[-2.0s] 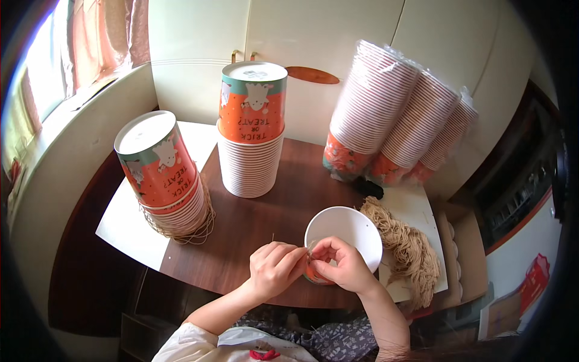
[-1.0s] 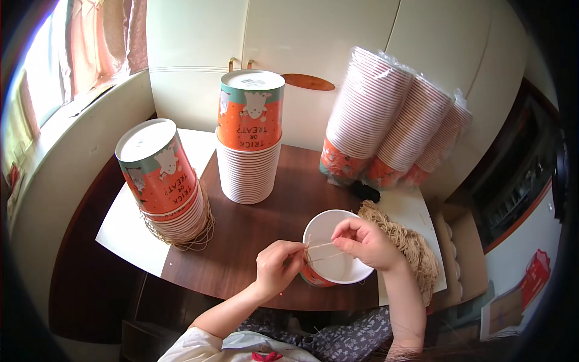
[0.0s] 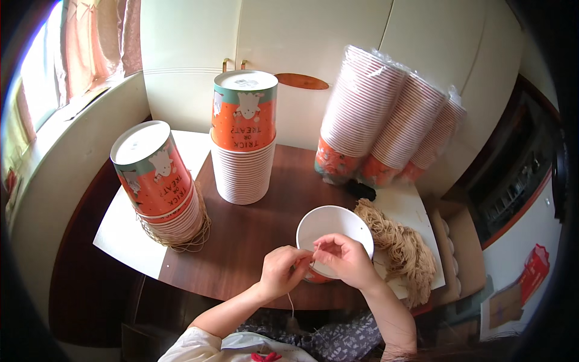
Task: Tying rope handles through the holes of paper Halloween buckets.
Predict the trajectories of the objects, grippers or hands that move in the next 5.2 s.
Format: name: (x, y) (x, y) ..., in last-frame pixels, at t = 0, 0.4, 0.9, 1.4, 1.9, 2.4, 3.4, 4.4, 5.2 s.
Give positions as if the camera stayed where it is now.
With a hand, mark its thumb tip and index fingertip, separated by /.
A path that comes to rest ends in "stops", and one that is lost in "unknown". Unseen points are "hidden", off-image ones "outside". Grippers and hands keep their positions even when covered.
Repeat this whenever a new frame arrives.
length of tan twine: (299, 274) (306, 270) (312, 274) (312, 272) (321, 277) (323, 268) (305, 270) (306, 270) (309, 274)
left hand: (306, 259)/(309, 253) (307, 256)/(308, 252) (312, 265)/(311, 255) (313, 267)/(311, 262) (315, 267)/(314, 262) (309, 260)/(308, 258) (307, 261)/(306, 255) (304, 261)/(302, 257) (302, 264)/(303, 253)
right hand: (316, 255)/(316, 246) (320, 242)/(319, 244) (317, 247)/(318, 248) (322, 244)/(319, 247) (321, 247)/(318, 250) (321, 265)/(326, 257) (318, 259)/(322, 257) (316, 261)/(320, 258) (308, 265)/(309, 262)

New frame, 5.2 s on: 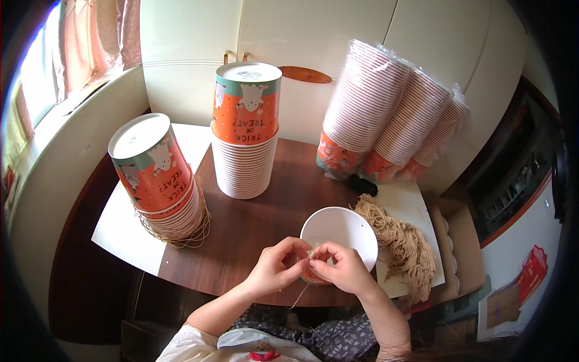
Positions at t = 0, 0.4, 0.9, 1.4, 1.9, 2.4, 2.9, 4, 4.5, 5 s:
orange Halloween paper bucket with white interior: (338, 245) (338, 245) (338, 245) (334, 245) (334, 245) (331, 244) stops
left hand: (304, 261)/(305, 249) (308, 259)/(307, 258) (308, 258)/(308, 258) (308, 258)/(308, 258) (307, 256)/(305, 257) (308, 259)/(308, 259) (308, 261)/(311, 260) (302, 255)/(304, 253) (302, 259)/(300, 257) (307, 268)/(311, 252)
right hand: (311, 262)/(312, 259) (313, 262)/(313, 260) (316, 261)/(316, 259) (315, 259)/(315, 257) (317, 258)/(316, 256) (317, 259)/(316, 258) (319, 259)/(319, 259) (316, 260)/(318, 255) (318, 260)/(320, 261) (318, 261)/(320, 249)

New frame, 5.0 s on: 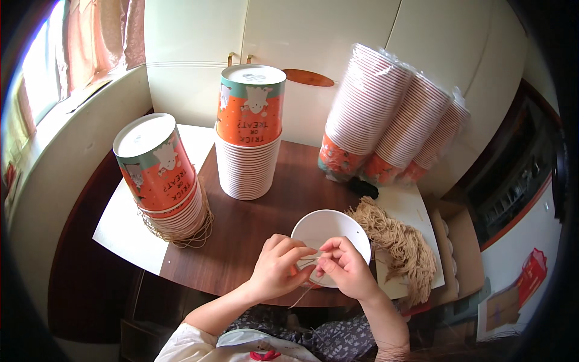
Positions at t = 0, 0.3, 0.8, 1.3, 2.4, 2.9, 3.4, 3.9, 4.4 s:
length of tan twine: (318, 269) (326, 265) (329, 250) (329, 248) (342, 223) (340, 223) (340, 220) (340, 212) (353, 205)
left hand: (309, 268)/(313, 252) (313, 262)/(315, 253) (312, 255)/(308, 250) (309, 259)/(306, 250) (316, 247)/(310, 243) (313, 251)/(310, 243) (309, 246)/(303, 243) (297, 256)/(291, 254) (297, 254)/(290, 253)
right hand: (320, 260)/(321, 249) (324, 253)/(322, 240) (326, 238)/(326, 224) (325, 242)/(327, 228) (345, 214)/(345, 210) (345, 215)/(344, 209) (344, 212)/(346, 203) (353, 197)/(355, 189) (377, 183)/(381, 175)

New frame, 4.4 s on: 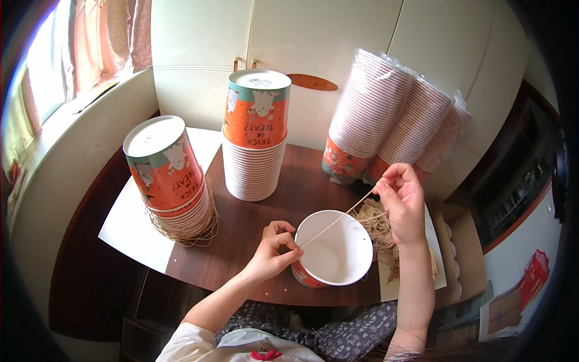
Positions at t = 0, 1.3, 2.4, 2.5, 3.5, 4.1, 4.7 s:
orange Halloween paper bucket with white interior: (332, 249) (329, 249) (318, 246) (321, 248) (338, 259) (337, 261) (340, 270)
length of tan twine: (356, 205) (359, 223) (374, 230) (384, 253) (382, 247) (368, 263) (337, 274)
left hand: (302, 253)/(295, 252) (277, 242)/(277, 235) (274, 210)/(275, 207) (279, 208)/(279, 201) (292, 262)/(302, 250) (302, 290)/(316, 280) (310, 286)/(315, 275)
right hand: (379, 183)/(383, 176) (392, 206)/(393, 198) (441, 245)/(439, 241) (435, 248)/(430, 243) (409, 241)/(410, 233) (364, 270)/(366, 268) (342, 273)/(334, 269)

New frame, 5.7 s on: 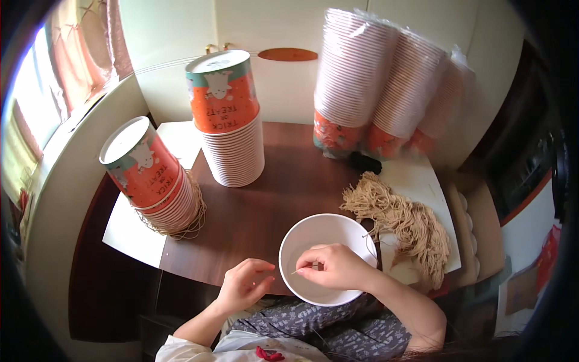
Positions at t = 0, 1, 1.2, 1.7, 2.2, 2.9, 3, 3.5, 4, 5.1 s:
orange Halloween paper bucket with white interior: (327, 259) (325, 261) (325, 261) (325, 261) (327, 262) (329, 257) (329, 257) (330, 253) (330, 259) (337, 250)
length of tan twine: (366, 245) (367, 248) (368, 249) (368, 250) (369, 249) (319, 270) (284, 272) (303, 239) (309, 242) (356, 245)
left hand: (271, 278)/(271, 269) (278, 291)/(276, 280) (278, 291)/(277, 281) (279, 291)/(277, 279) (279, 290)/(278, 282) (264, 270)/(260, 268) (270, 263)/(265, 261) (300, 254)/(305, 240) (304, 256)/(309, 257) (286, 263)/(291, 257)
right hand: (302, 270)/(300, 267) (294, 280)/(290, 277) (294, 281)/(291, 279) (293, 283)/(290, 281) (292, 282)/(290, 281) (316, 279)/(313, 258) (304, 278)/(303, 254) (303, 243)/(301, 240) (301, 218)/(296, 208) (298, 264)/(300, 251)

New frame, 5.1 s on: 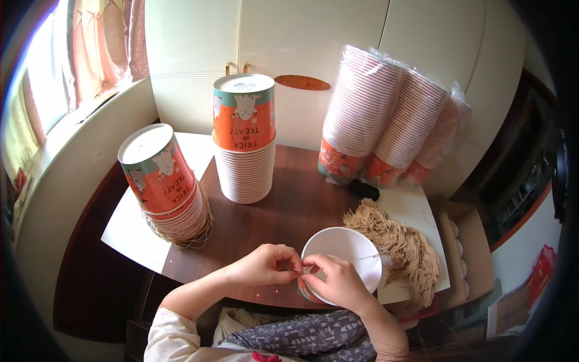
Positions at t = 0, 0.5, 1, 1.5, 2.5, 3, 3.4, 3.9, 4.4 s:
left hand: (294, 275)/(299, 269) (294, 275)/(301, 248) (297, 282)/(302, 226) (295, 281)/(295, 274) (299, 273)/(303, 269) (295, 270)/(304, 271) (295, 269)/(304, 270) (301, 271)/(300, 262) (297, 262)/(299, 261)

